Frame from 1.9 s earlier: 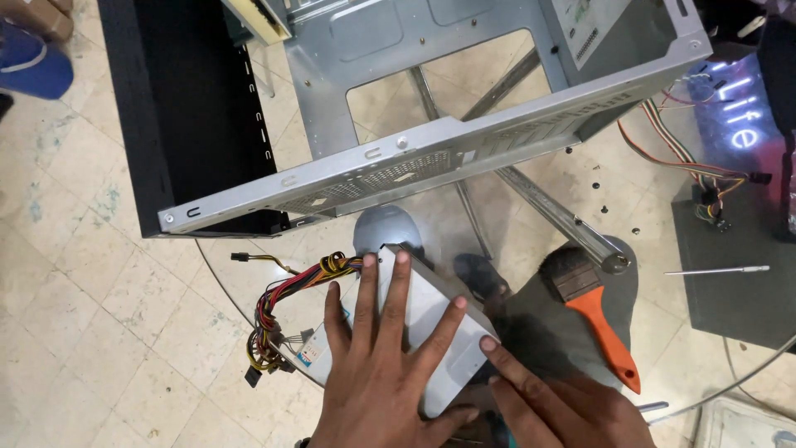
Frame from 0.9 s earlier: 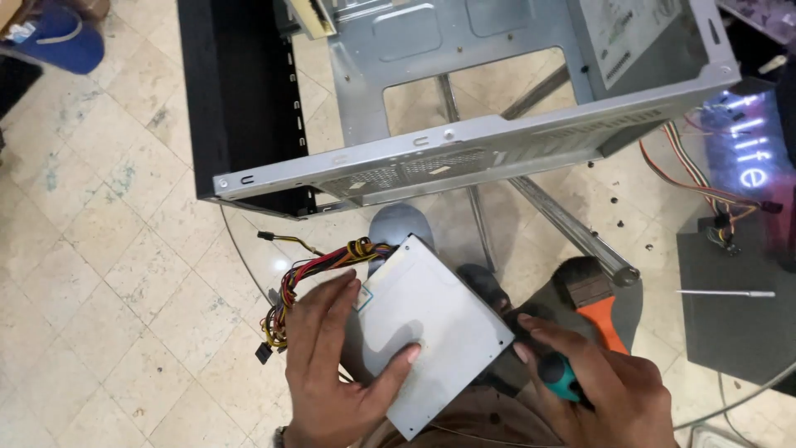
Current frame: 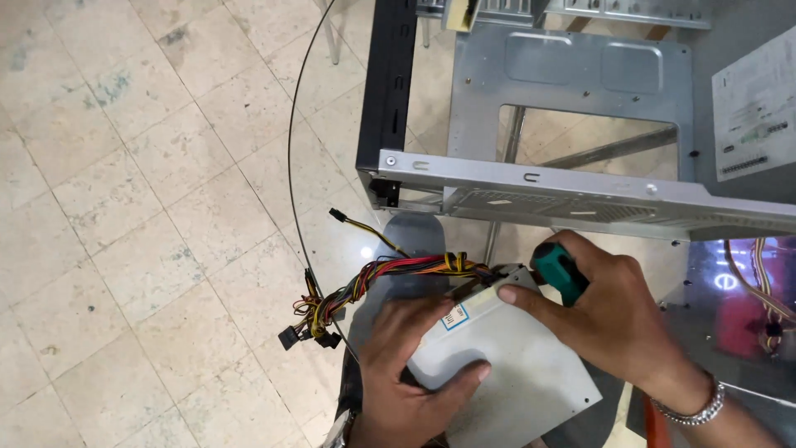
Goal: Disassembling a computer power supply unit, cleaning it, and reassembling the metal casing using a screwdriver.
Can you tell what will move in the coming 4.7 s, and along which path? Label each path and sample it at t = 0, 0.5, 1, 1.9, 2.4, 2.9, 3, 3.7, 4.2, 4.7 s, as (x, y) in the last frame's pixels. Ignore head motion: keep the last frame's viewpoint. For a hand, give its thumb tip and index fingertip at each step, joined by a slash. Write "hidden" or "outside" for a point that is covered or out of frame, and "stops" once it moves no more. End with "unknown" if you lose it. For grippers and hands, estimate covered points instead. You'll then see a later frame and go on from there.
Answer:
grey power supply unit with cables: (500, 363) (508, 379) (492, 379) (520, 373) (535, 364) (537, 372) (540, 372) (527, 365) (538, 364) (536, 364)
green-handled screwdriver: (560, 271) (559, 292) (551, 380) (556, 443) outside outside outside outside outside outside
left hand: (485, 359)/(455, 305) (471, 434)/(441, 338) (426, 440)/(432, 378) outside/(471, 357) (545, 417)/(547, 316) (577, 419)/(578, 317) (580, 415)/(576, 318) (562, 383)/(559, 284) (632, 405)/(619, 308) (461, 351)/(445, 286)
right hand: (504, 290)/(549, 286) (506, 305)/(555, 276) (487, 377)/(526, 307) (530, 418)/(557, 394) outside outside outside outside outside outside

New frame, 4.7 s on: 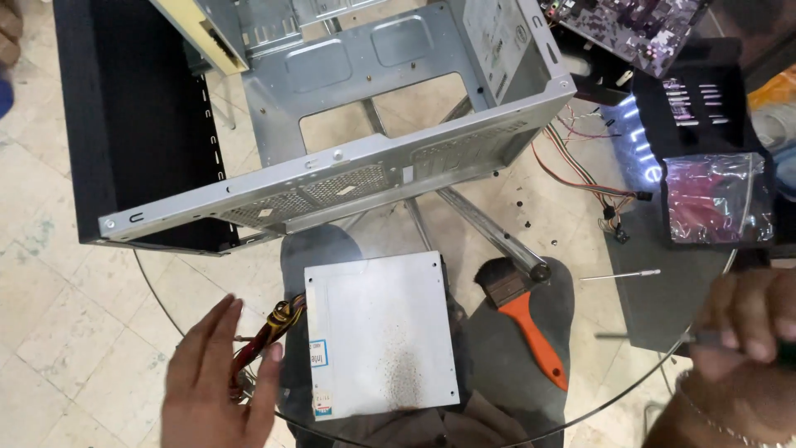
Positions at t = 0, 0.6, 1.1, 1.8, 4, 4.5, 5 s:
grey power supply unit with cables: (379, 335) (379, 335) (380, 333) (379, 329) (378, 314) stops
green-handled screwdriver: (771, 348) (598, 321) (570, 280) (635, 271) hidden hidden (523, 283)
round plastic tub of screws: hidden hidden hidden hidden (118, 335) (122, 323) (143, 310)
left hand: (287, 352)/(245, 302) (253, 334)/(232, 296) (318, 368)/(296, 315) (385, 359)/(367, 320) (167, 376)/(176, 360) (209, 322)/(192, 313) (228, 309)/(221, 308)
right hand: (783, 331)/(775, 334) (567, 314)/(581, 294) (550, 286)/(561, 263) (598, 268)/(613, 246) unknown

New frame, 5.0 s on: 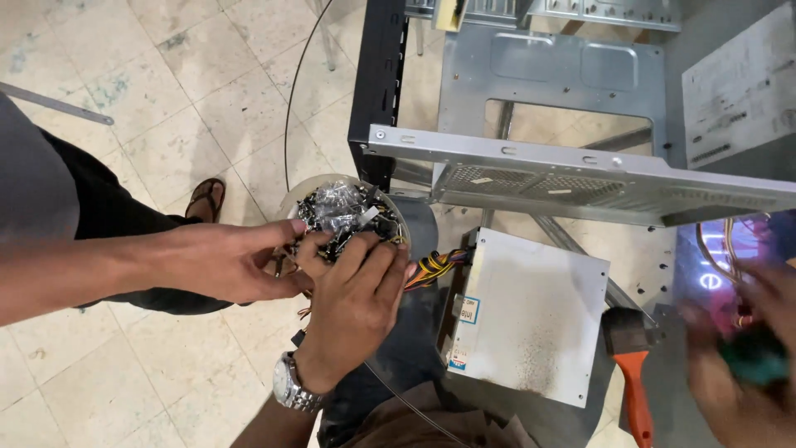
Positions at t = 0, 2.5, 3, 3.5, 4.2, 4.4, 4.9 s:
green-handled screwdriver: (754, 355) hidden hidden outside outside (772, 371) (715, 326)
round plastic tub of screws: (346, 228) (371, 234) (371, 235) (374, 229) (363, 228) (357, 229) (354, 229)
thick metal screwdriver bit: hidden hidden (637, 422) (668, 442) hidden hidden hidden
left hand: (412, 258)/(404, 255) (355, 251)/(357, 271) (366, 254)/(361, 268) (385, 260)/(383, 259) (378, 252)/(381, 252) (376, 253)/(378, 239) (479, 304)/(474, 286)

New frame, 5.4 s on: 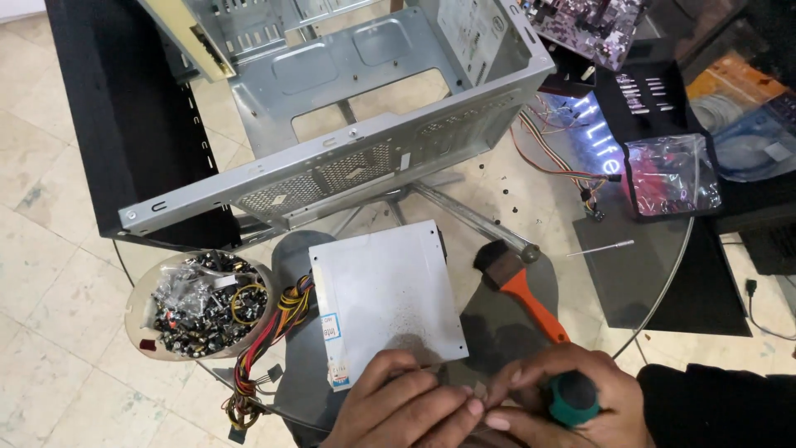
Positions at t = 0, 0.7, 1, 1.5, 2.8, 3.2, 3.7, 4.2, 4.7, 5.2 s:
green-handled screwdriver: (572, 398) (737, 302) (591, 394) (562, 438) (617, 326) (619, 287) (641, 340) (565, 420) (560, 411) (558, 415)
thick metal screwdriver bit: hidden (591, 377) hidden hidden (563, 277) (545, 270) stops
thin metal screwdriver bit: (602, 249) (602, 249) (602, 249) (602, 249) (602, 249) (602, 249) (532, 304) (467, 356) (458, 326) (464, 331)
small screw: hidden (493, 421) hidden hidden hidden (411, 361) (482, 402) (507, 386) (500, 381) (517, 384)
left hand: (469, 397)/(477, 405) (491, 421)/(490, 429) (507, 409)/(503, 398) (527, 373)/(535, 379) (465, 337)/(475, 327) (417, 368)/(429, 358) (491, 402)/(494, 394) (510, 390)/(520, 387) (500, 387)/(508, 383) (515, 391)/(523, 388)
right hand: (490, 420)/(511, 382) outside/(774, 253) (588, 407)/(592, 383) (545, 433)/(518, 408) (588, 320)/(589, 308) (601, 286)/(599, 261) (588, 329)/(594, 321) (528, 414)/(503, 394) (535, 405)/(503, 378) (534, 412)/(498, 382)

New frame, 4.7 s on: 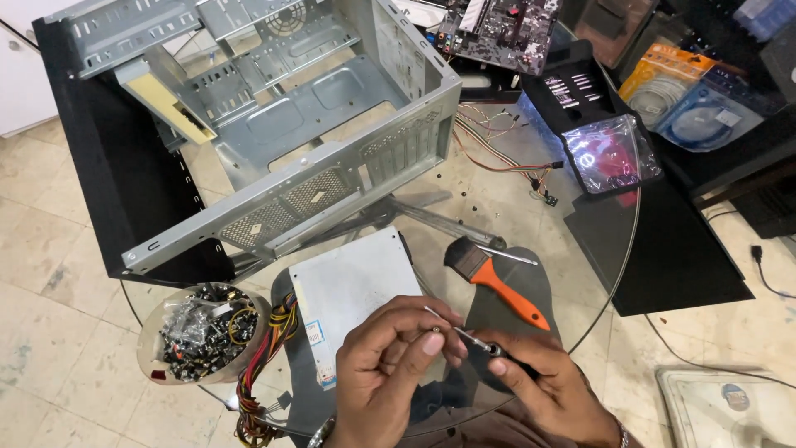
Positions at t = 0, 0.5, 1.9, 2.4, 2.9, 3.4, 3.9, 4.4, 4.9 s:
green-handled screwdriver: (516, 363) (518, 369) (617, 328) (643, 298) (581, 307) (572, 298) (518, 303) (497, 288) (500, 298)
thin metal screwdriver bit: (449, 325) (456, 329) (501, 299) (523, 327) (487, 330) (484, 329) (476, 327) (485, 326) (488, 328)
small screw: (437, 330) (453, 332) (403, 346) (424, 339) (424, 341) (426, 340) (430, 338) (433, 330) (433, 330)
left hand: (434, 333)/(445, 331) (450, 336)/(462, 337) (410, 347)/(414, 339) (417, 343)/(407, 344) (411, 347)/(402, 343) (415, 347)/(407, 344) (421, 342)/(413, 341) (405, 337)/(402, 329) (403, 335)/(400, 324)
right hand: (491, 360)/(467, 345) (495, 369)/(465, 352) (604, 344)/(608, 311) (664, 307)/(640, 279) (561, 324)/(592, 278) (546, 318)/(610, 242) (506, 346)/(557, 248) (494, 323)/(517, 231) (498, 335)/(505, 258)

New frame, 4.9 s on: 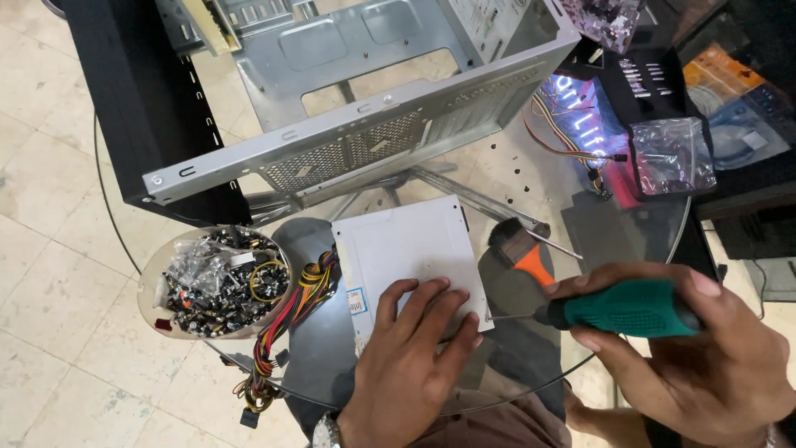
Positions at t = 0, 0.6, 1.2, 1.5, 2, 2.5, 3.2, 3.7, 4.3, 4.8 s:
green-handled screwdriver: (624, 309) (611, 345) (599, 348) (593, 342) (596, 353) (600, 345) (614, 325) (611, 342) (609, 330) (603, 337)
thin metal screwdriver bit: (511, 317) (503, 327) (510, 333) (523, 348) hidden hidden (535, 333) hidden hidden hidden
left hand: (473, 326)/(469, 313) (472, 327)/(468, 320) (485, 361)/(481, 319) (584, 379)/(562, 303) (583, 378)/(600, 288) (568, 368)/(588, 309) (559, 376)/(575, 298) (561, 370)/(585, 309) (555, 356)/(586, 296) (561, 359)/(579, 298)
right hand: (596, 345)/(666, 269) (624, 384)/(643, 310) (621, 386)/(585, 360) (564, 389)/(594, 279) (580, 375)/(614, 281) (602, 393)/(606, 288) (591, 377)/(596, 275) (577, 391)/(592, 299) (587, 378)/(591, 294) (564, 375)/(589, 299)

